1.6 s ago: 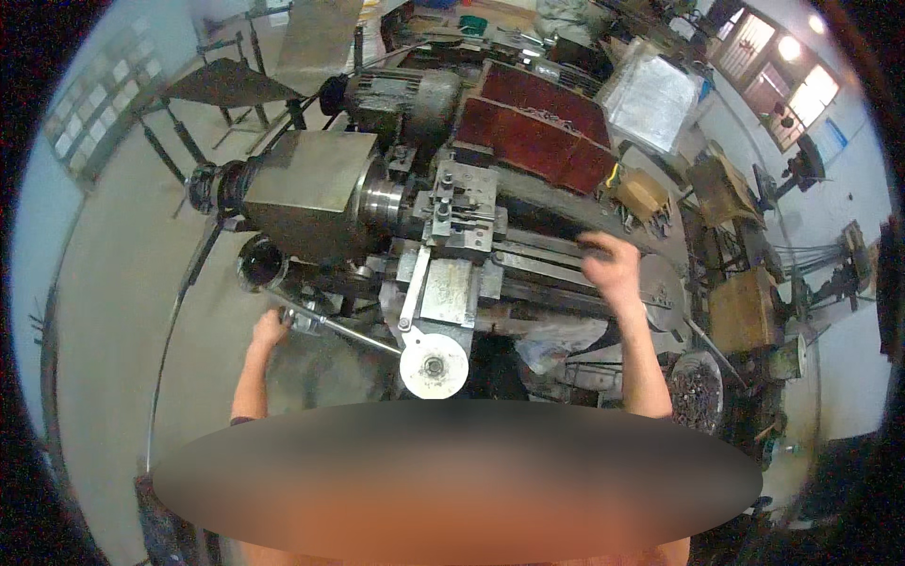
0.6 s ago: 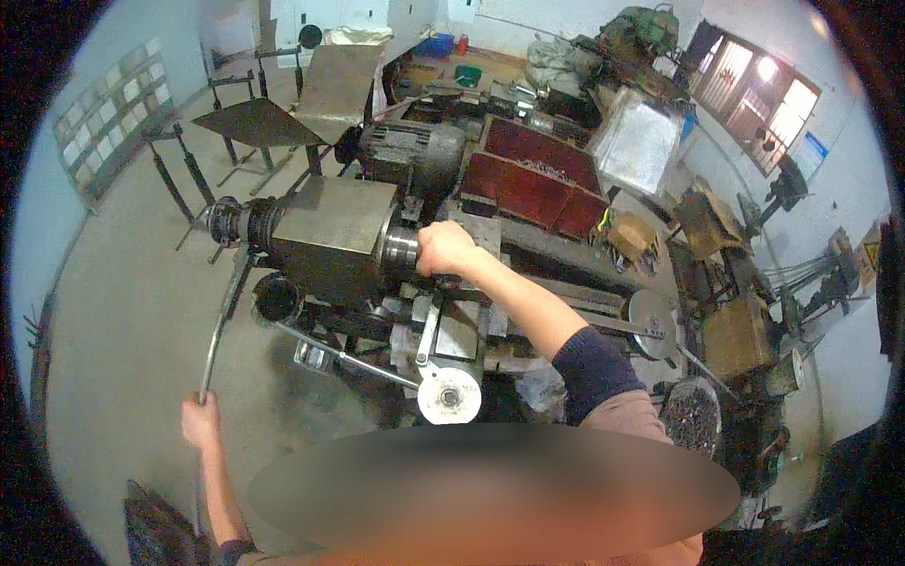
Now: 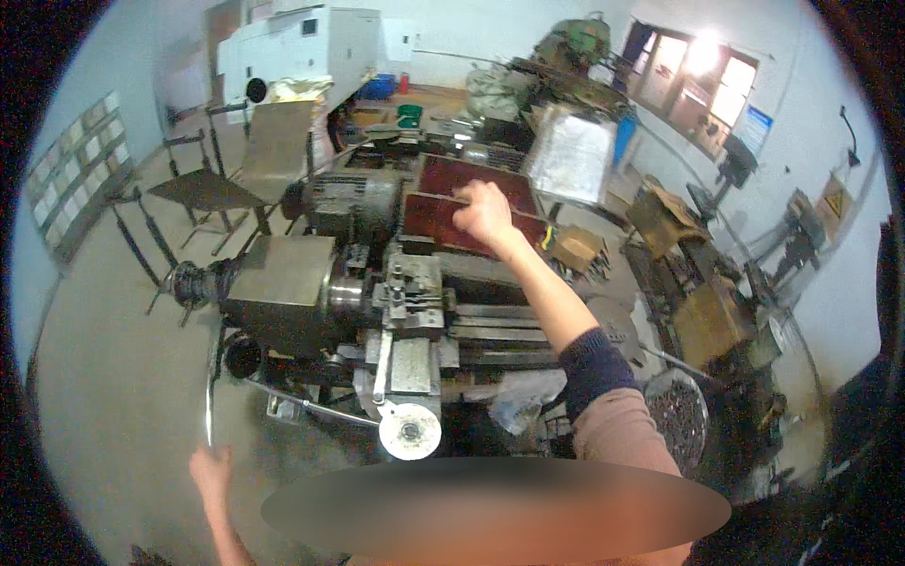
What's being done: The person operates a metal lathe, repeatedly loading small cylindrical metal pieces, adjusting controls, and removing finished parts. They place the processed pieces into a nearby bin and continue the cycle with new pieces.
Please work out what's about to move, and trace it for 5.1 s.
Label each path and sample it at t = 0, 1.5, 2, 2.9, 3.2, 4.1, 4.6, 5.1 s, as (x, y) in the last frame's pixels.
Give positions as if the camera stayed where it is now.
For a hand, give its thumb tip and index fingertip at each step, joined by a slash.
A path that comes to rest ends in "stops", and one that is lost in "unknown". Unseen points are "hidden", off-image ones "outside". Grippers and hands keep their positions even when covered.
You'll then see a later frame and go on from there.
long curved steel lever: (209, 422) (186, 387) (222, 438) (222, 438) (222, 438) (208, 452) (208, 455) (153, 424)
small metal cylinder: hidden hidden (522, 416) (460, 402) (445, 399) (361, 301) (364, 303) (370, 303)
left hand: (225, 447)/(212, 448) (198, 412)/(193, 409) (466, 419)/(469, 400) (453, 405)/(450, 392) (416, 403)/(418, 391) (210, 479)/(193, 457) (226, 484)/(205, 469) (145, 449)/(142, 445)
right hand: (459, 219)/(459, 200) (579, 485)/(585, 478) (537, 472)/(517, 426) (483, 439)/(461, 414) (468, 433)/(450, 410) (374, 309)/(372, 302) stops

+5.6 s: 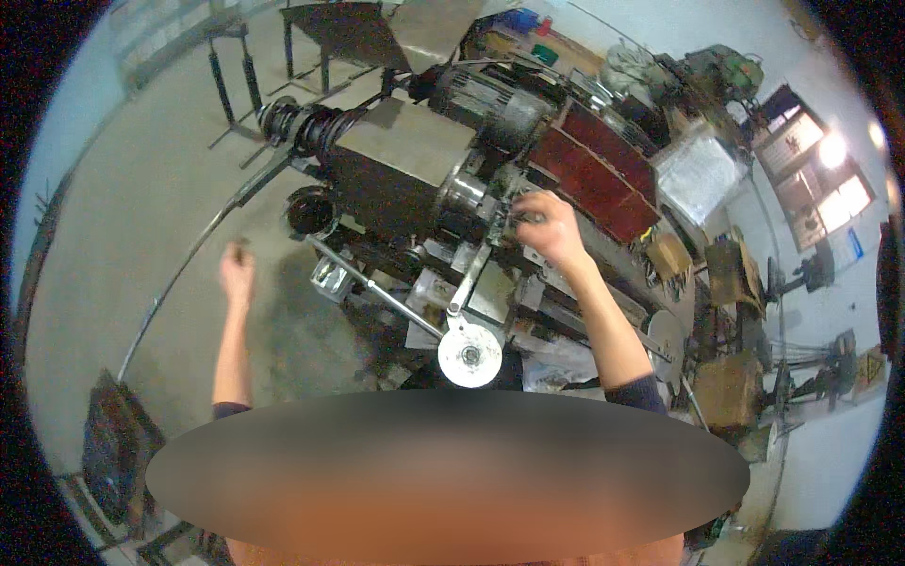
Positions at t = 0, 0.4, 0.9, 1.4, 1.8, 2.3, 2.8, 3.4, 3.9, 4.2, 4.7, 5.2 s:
steel lever with pale disc: (371, 286) (371, 286) (370, 287) (373, 296) (377, 291) (356, 357) (365, 342) (379, 341) (351, 341) (363, 344) stops
steel lever with large gray disc: (694, 400) (694, 400) (691, 408) (667, 422) (678, 415) (671, 423) (664, 423) (682, 412) (697, 407) stops
steel tool post slide: (512, 202) (512, 202) (520, 223) (523, 219) (522, 221) (522, 238) (524, 231) (538, 232) (537, 232) (526, 234) stops
left hand: (246, 252)/(242, 247) (302, 267)/(300, 266) (308, 238)/(303, 248) (323, 242)/(321, 244) (310, 234)/(310, 233) (253, 345)/(252, 339) (256, 330)/(252, 320) (248, 324)/(248, 321) (242, 312)/(236, 314) (292, 276)/(286, 262) (325, 274)/(322, 279) (301, 281)/(297, 274)
right hand: (523, 228)/(519, 209) (658, 356)/(658, 345) (680, 404)/(686, 400) (661, 425)/(664, 426) (675, 409)/(678, 415) (667, 423)/(671, 429) (658, 422)/(664, 430) (674, 409)/(682, 414) (670, 403)/(691, 395) (639, 421)/(653, 413) (635, 417)/(641, 412) (649, 383)/(655, 373)

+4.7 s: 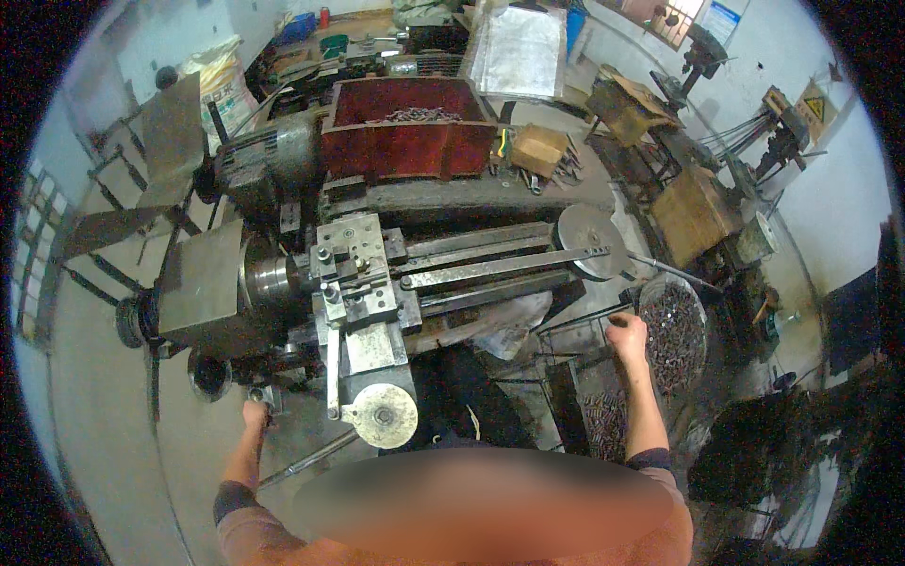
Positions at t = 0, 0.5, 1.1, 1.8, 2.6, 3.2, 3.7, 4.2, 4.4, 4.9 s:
long curved steel lever: (158, 460) (158, 460) (158, 460) (175, 488) (179, 441) (186, 430) (178, 425) (175, 423) (188, 433) (206, 487)
small metal cylinder: (303, 272) hidden hidden hidden (400, 196) hidden hidden hidden hidden hidden
small metal cylinder: hidden hidden hidden hidden hidden hidden hidden hidden (588, 365) (471, 363)
left hand: (264, 396)/(266, 401) (255, 413)/(249, 410) (197, 404)/(193, 401) (187, 492)/(201, 507) (208, 443)/(210, 452) (193, 438)/(195, 445) (186, 434)/(186, 437) (190, 436)/(190, 441) (199, 440)/(187, 431) (458, 389)/(452, 385)
right hand: (610, 328)/(614, 317) (597, 297)/(597, 281) (471, 282)/(462, 257) (304, 274)/(305, 257) (440, 223)/(411, 207) (585, 283)/(579, 268) (588, 412)/(592, 408) (587, 412)/(588, 399) (592, 389)/(595, 366) (500, 432)/(475, 384)

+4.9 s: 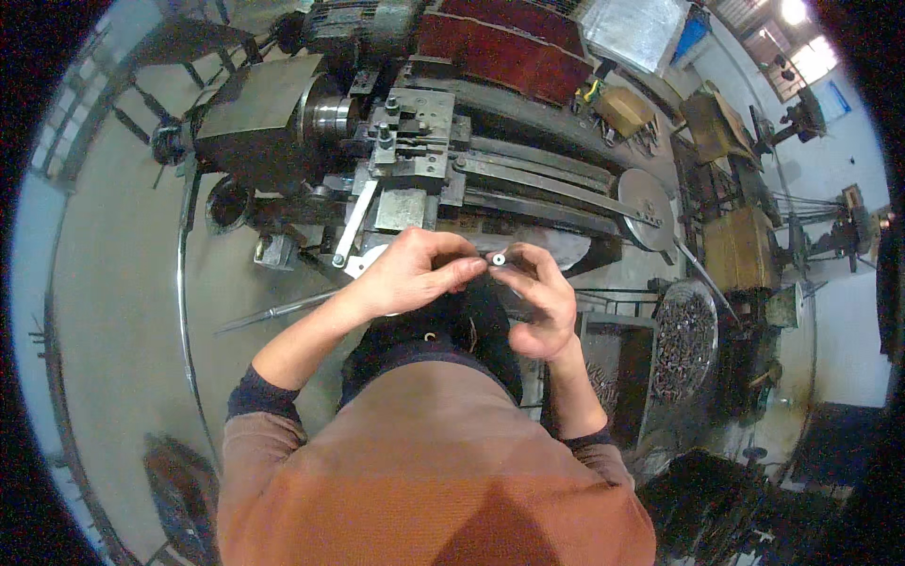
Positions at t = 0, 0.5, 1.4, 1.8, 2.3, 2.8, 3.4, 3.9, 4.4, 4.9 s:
long curved steel lever: (181, 297) (181, 297) (181, 297) (181, 297) (177, 302) (173, 301) (124, 283) (134, 283) stops
steel lever with large gray disc: (706, 277) (706, 277) (706, 277) (706, 277) (706, 277) (706, 277) (706, 277) (706, 277) (707, 278) (683, 307)
small metal cylinder: (496, 260) (462, 245) (446, 252) (432, 215) (366, 118) (369, 118) (364, 114) (369, 120) stops
left hand: (482, 264)/(475, 263) (458, 240)/(468, 264) (422, 237)/(415, 252) (311, 239)/(308, 224) (203, 339)/(187, 333) (202, 338)/(189, 333) (132, 312)/(128, 306) (258, 256)/(256, 249) (234, 310)/(231, 313) (213, 319)/(215, 324)
right hand: (506, 328)/(499, 270) (474, 308)/(464, 261) (471, 303)/(451, 267) (457, 265)/(445, 228) (375, 121)/(383, 115) (377, 121)/(376, 115) (372, 120)/(372, 115) (615, 195)/(612, 181) (692, 275)/(702, 261) (673, 306)/(682, 304)

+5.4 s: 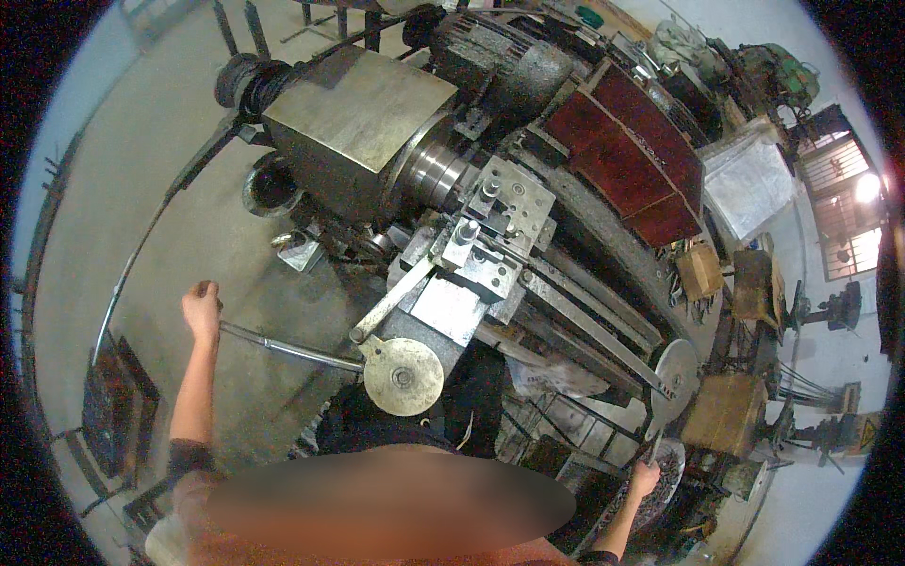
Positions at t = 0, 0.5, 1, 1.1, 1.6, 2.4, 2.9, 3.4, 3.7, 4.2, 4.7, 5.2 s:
long curved steel lever: (137, 248) (137, 248) (137, 248) (137, 248) (137, 248) (137, 248) (137, 248) (186, 290) (193, 264) (203, 220) (197, 206) (195, 214)
steel lever with pale disc: (283, 347) (289, 338) (314, 295) (312, 297) (317, 294) (314, 281) stops
steel lever with large gray disc: (648, 467) (666, 457) (641, 464) (641, 465) (685, 447) (685, 459) stops
small metal cylinder: (456, 192) (456, 192) (456, 192) (456, 192) (456, 192) (456, 192) (456, 192) (520, 184) (563, 181) hidden hidden hidden
left hand: (213, 283)/(214, 285) (220, 282)/(218, 280) (275, 209)/(271, 207) (272, 209)/(269, 207) (280, 211)/(278, 208) (309, 245)/(300, 246) (257, 235)/(252, 229) (205, 294)/(190, 303) (207, 288)/(200, 287) (203, 241)/(205, 239) (199, 230)/(200, 228) (205, 232)/(202, 229)
right hand: (642, 462)/(649, 462) (658, 452)/(665, 456) (636, 455)/(642, 464) (636, 454)/(642, 464) (681, 433)/(687, 439) (608, 449)/(615, 440) (493, 246)/(498, 215) (439, 209)/(447, 197) (558, 195)/(570, 192) (629, 448)/(639, 436) (527, 487)/(534, 482) (529, 481)/(540, 481)

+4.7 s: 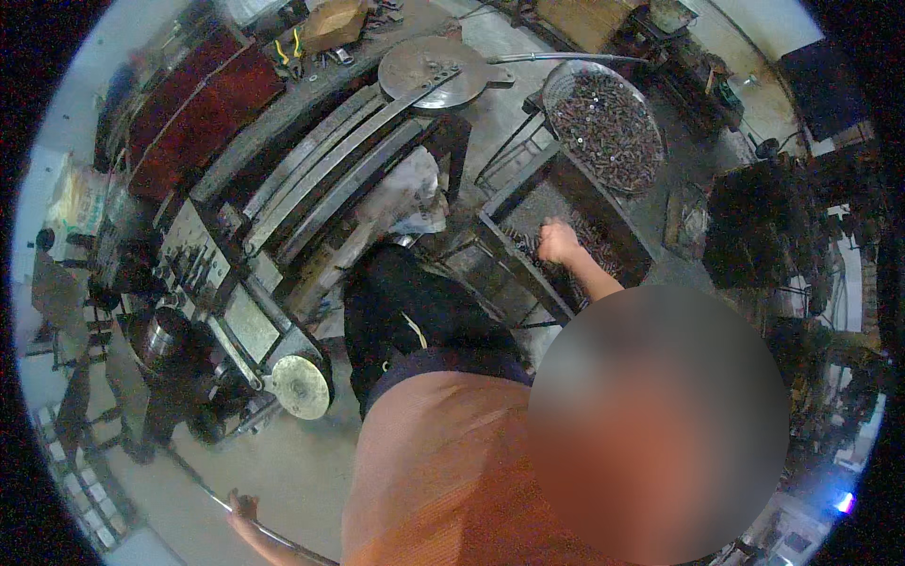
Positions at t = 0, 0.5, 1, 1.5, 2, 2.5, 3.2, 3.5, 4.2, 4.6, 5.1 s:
long curved steel lever: (208, 491) (213, 494) (240, 541) (240, 541) (240, 541) (240, 541) (240, 541) (240, 541) (223, 528) (254, 517) (252, 510)
small metal cylinder: hidden hidden (451, 205) (296, 388) (307, 380) (319, 391) (304, 363) (294, 360) (178, 307) (181, 302) (187, 295)
left hand: (231, 493)/(233, 491) (232, 488)/(233, 490) (221, 452)/(201, 438) (284, 394)/(301, 383) (302, 392)/(311, 390) (324, 405)/(312, 392) (310, 373)/(308, 354) (301, 365)/(302, 351) (208, 503)/(196, 498) (283, 513)/(276, 522) (287, 521)/(275, 521)
right hand: (545, 248)/(545, 237) (541, 242)/(548, 229) (466, 253)/(453, 213) (355, 444)/(303, 392) (354, 413)/(318, 396) (356, 413)/(330, 389) (343, 384)/(321, 365) (329, 382)/(311, 364) (184, 303)/(181, 295) (188, 298)/(184, 290) (193, 296)/(185, 287)

